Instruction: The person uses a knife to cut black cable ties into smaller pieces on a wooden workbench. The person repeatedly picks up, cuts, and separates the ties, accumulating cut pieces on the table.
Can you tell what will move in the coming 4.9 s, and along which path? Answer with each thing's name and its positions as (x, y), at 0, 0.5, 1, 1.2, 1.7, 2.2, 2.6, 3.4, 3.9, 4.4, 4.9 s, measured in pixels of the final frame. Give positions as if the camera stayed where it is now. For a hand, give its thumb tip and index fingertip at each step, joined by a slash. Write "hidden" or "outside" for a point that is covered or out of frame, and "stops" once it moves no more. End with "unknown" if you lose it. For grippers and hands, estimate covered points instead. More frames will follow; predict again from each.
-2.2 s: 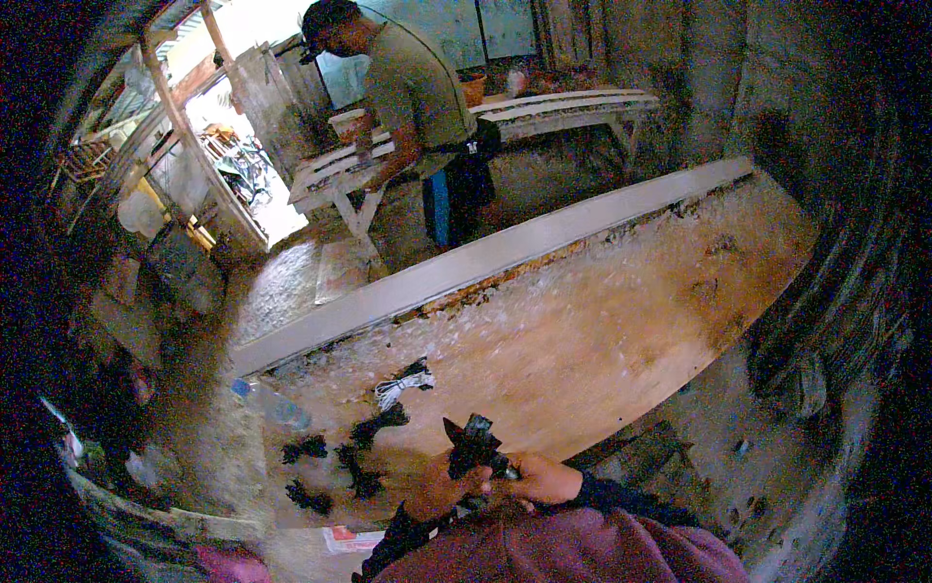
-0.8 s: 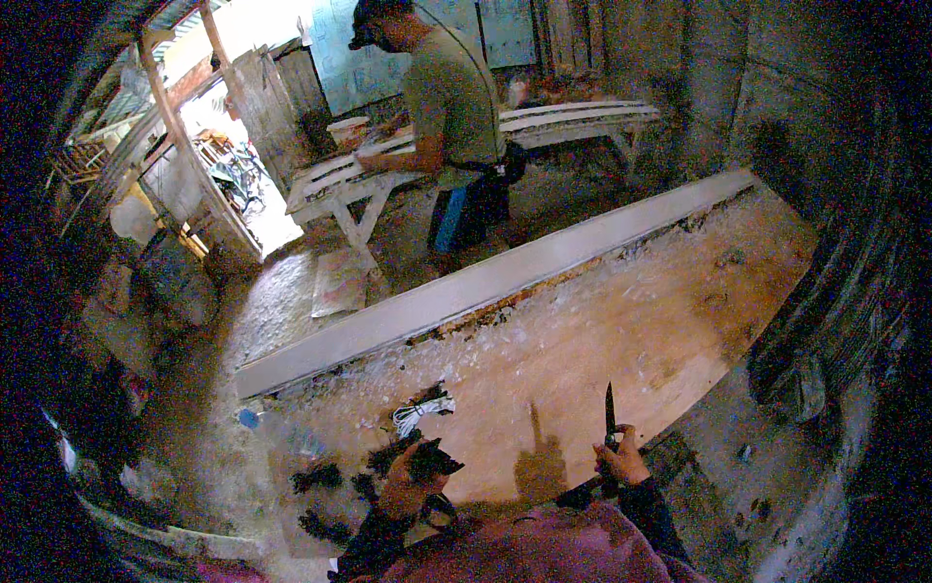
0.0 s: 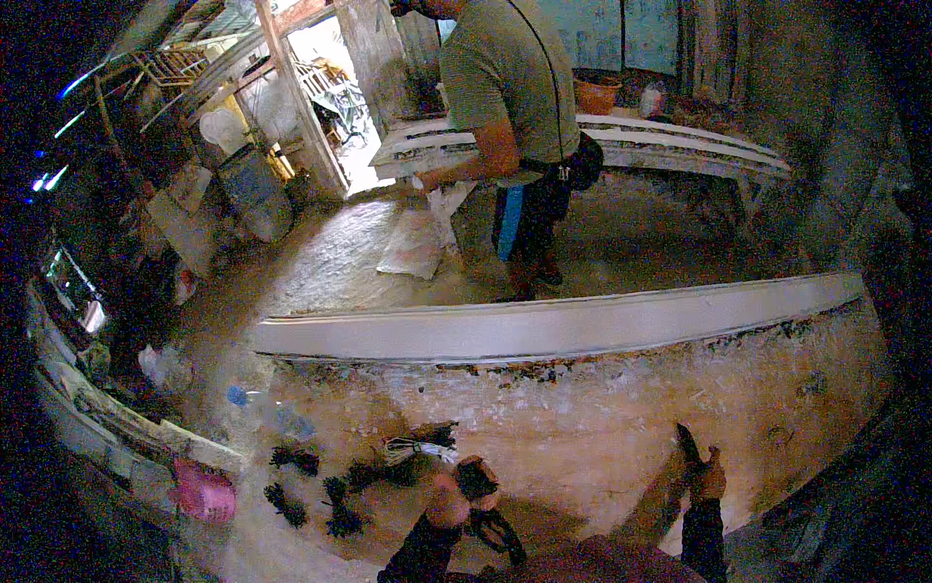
black knife: (693, 458) (699, 463) (699, 463) (699, 463) (699, 463) (699, 463) (699, 463) (691, 451) (687, 449) (657, 474) (684, 444)
bunch of black plastic strips: (484, 506) (534, 551) outside outside outside (706, 534) (668, 512) (616, 501) (612, 496) (614, 497) (629, 505)
left hand: (438, 477)/(485, 474) (513, 559)/(530, 528) outside outside outside outside (684, 514)/(676, 506) (639, 466)/(630, 466) (630, 461)/(633, 455) (624, 456)/(628, 463) (653, 467)/(648, 476)
right hand: (691, 464)/(715, 448) (661, 508)/(666, 499) outside outside (699, 576)/outside (705, 530)/(697, 534) (650, 517)/(643, 506) (688, 468)/(701, 452) (689, 454)/(688, 448) (665, 476)/(657, 476) (682, 461)/(696, 454)

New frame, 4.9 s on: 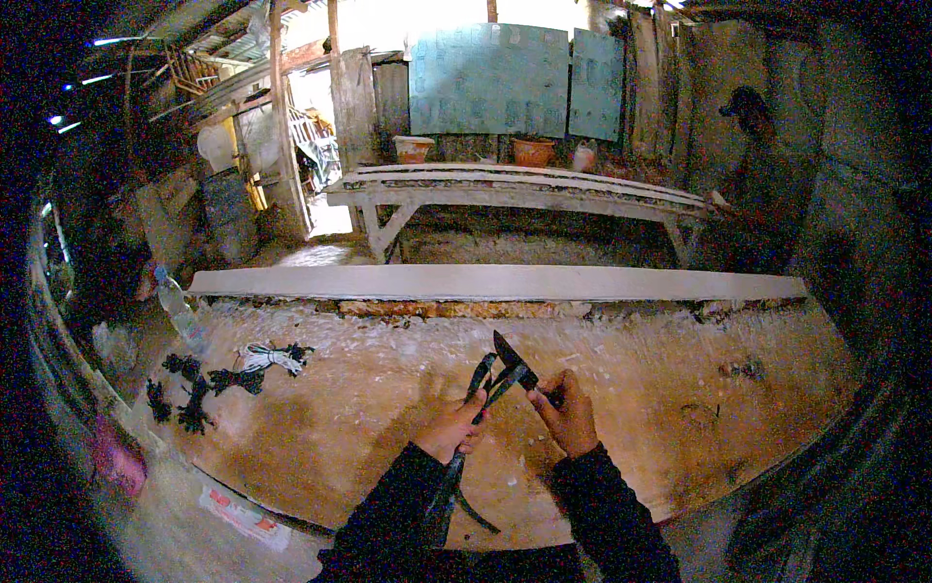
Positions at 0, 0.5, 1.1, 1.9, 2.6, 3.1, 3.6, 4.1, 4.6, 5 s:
black knife: (530, 379) (535, 379) (526, 384) (525, 382) (523, 384) (524, 383) (525, 383) (659, 350) (546, 379) (530, 394)
bunch of black plastic strips: (460, 446) (465, 450) (472, 449) (476, 453) (475, 459) (471, 458) (475, 462) (407, 462) (455, 437) (446, 441)
left hand: (482, 391)/(485, 415) (493, 401)/(490, 424) (497, 410)/(496, 427) (497, 411)/(487, 429) (497, 415)/(485, 432) (492, 412)/(481, 429) (496, 414)/(485, 431) (424, 415)/(415, 436) (475, 386)/(464, 406) (465, 384)/(458, 405)
right hand: (528, 399)/(547, 392) (528, 398)/(557, 393) (528, 399)/(551, 398) (529, 397)/(551, 397) (528, 400)/(547, 398) (528, 399)/(548, 397) (534, 396)/(553, 396) (633, 352)/(640, 361) (546, 390)/(566, 389) (534, 407)/(553, 402)

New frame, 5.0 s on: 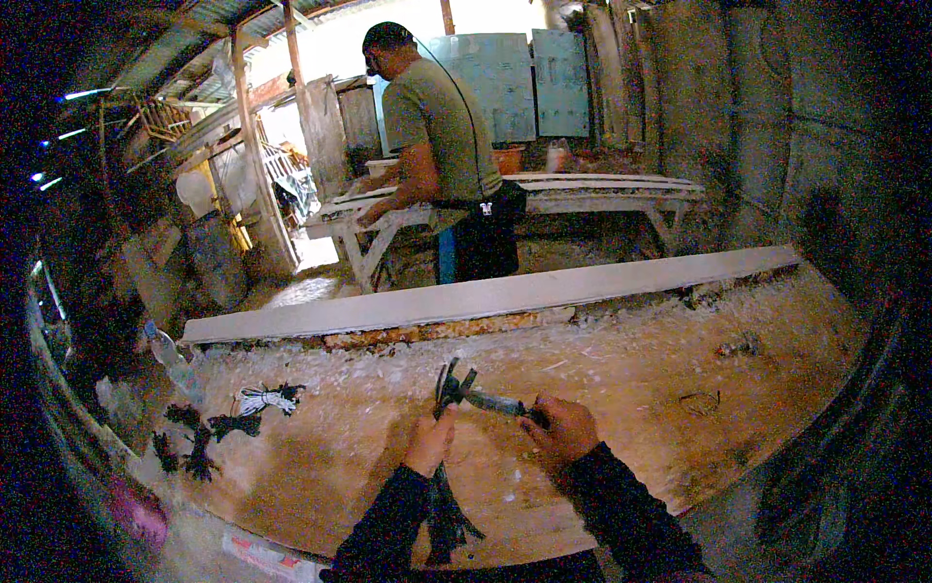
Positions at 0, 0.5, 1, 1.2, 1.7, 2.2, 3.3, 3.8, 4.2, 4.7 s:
black knife: (517, 410) (521, 407) (510, 410) (508, 412) (513, 408) (514, 408) (509, 413) (561, 386) (589, 401) (586, 402)
bunch of black plastic strips: (441, 463) (460, 458) (469, 464) (470, 464) (472, 469) (468, 470) (464, 478) (433, 466) (419, 465) (404, 489)
left hand: (453, 406)/(449, 427) (475, 419)/(477, 419) (484, 427)/(485, 418) (489, 427)/(491, 418) (485, 424)/(493, 428) (486, 425)/(492, 431) (481, 430)/(480, 437) (416, 411)/(426, 418) (410, 410)/(412, 406) (381, 399)/(385, 399)
right hand: (522, 422)/(541, 414) (522, 418)/(540, 413) (515, 423)/(533, 413) (514, 424)/(533, 415) (517, 421)/(535, 412) (518, 420)/(533, 409) (512, 426)/(532, 422) (561, 397)/(582, 392) (583, 407)/(605, 398) (591, 399)/(602, 387)

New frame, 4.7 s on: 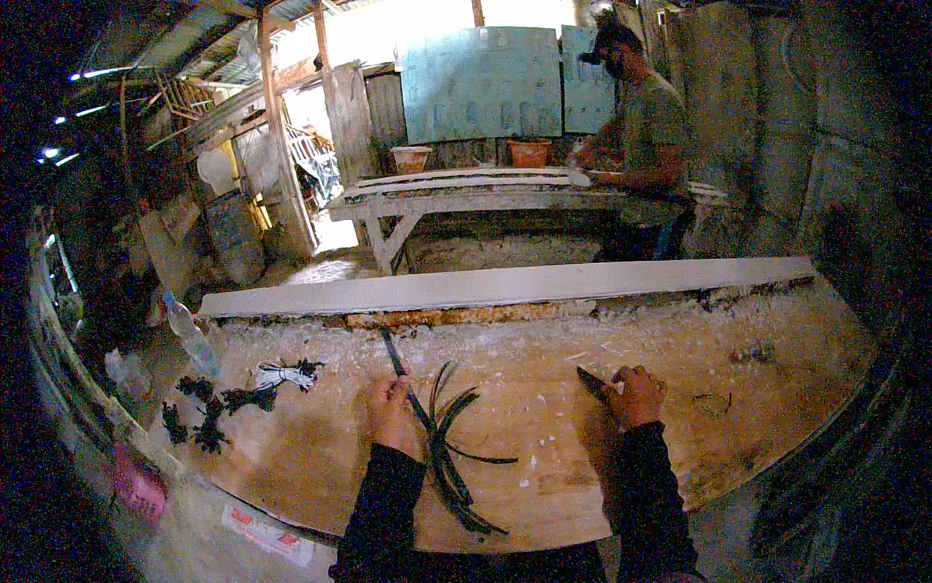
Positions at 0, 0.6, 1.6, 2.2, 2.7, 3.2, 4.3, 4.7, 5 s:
single black plastic strip: (409, 394) (354, 385) (510, 420) (511, 402) (504, 398) (506, 395) (507, 406) (515, 399) (516, 400)
left hand: (403, 378)/(407, 379) (294, 390)/(299, 392) (490, 383)/(496, 376) (502, 392)/(503, 398) (494, 389)/(496, 394) (498, 393)/(500, 395) (502, 397)/(505, 398) (513, 408)/(513, 398) (508, 404)/(512, 394)
right hand: (608, 392)/(620, 380) (600, 384)/(604, 380) (508, 412)/(508, 402) (518, 400)/(516, 401) (517, 407)/(518, 399) (513, 406)/(515, 400) (518, 409)/(514, 407) (525, 396)/(521, 400) (527, 393)/(524, 398)

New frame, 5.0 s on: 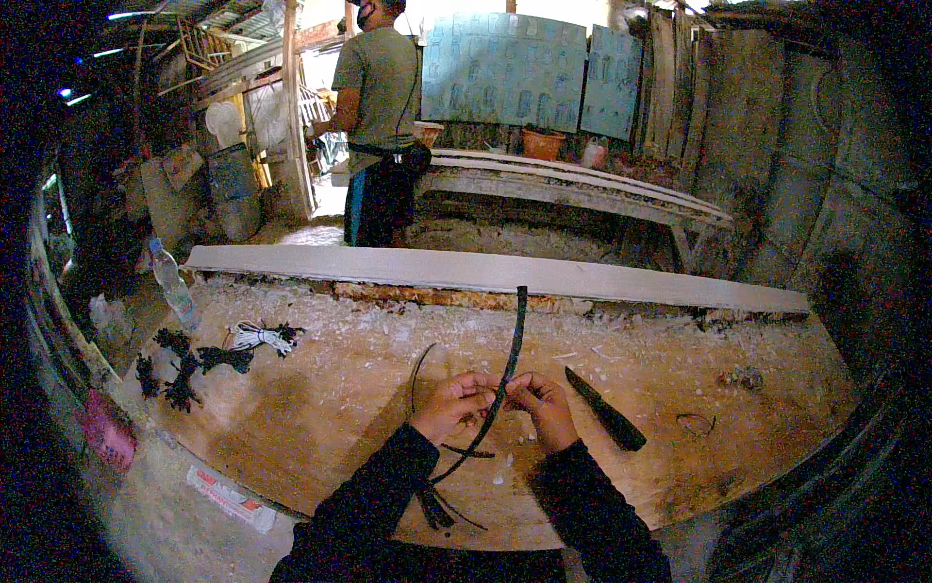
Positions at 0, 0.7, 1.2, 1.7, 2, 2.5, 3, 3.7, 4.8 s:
single black plastic strip: (501, 394) (493, 391) (494, 392) (494, 388) (495, 388) (488, 391) (492, 394) (501, 403) (496, 420)
right hand: (514, 387)/(509, 392) (500, 397)/(503, 385) (503, 402)/(502, 384) (508, 396)/(510, 385) (508, 394)/(513, 385) (506, 398)/(504, 391) (509, 394)/(508, 391) (504, 395)/(503, 395) (499, 402)/(503, 407)

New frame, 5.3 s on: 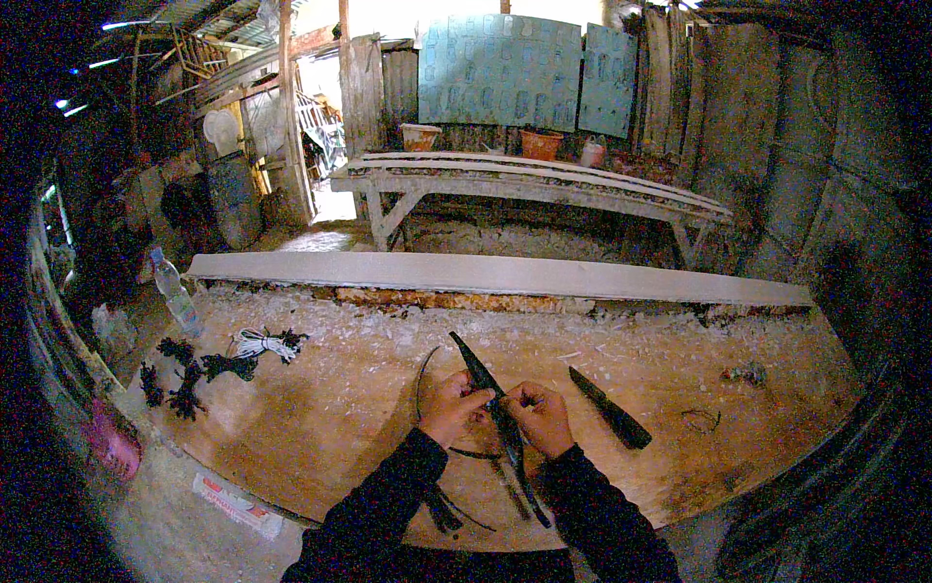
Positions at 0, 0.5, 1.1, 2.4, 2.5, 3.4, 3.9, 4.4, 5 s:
single black plastic strip: (507, 424) (514, 419) (511, 414) (512, 440) (512, 438) (501, 406) (506, 386) (493, 375) (498, 362)

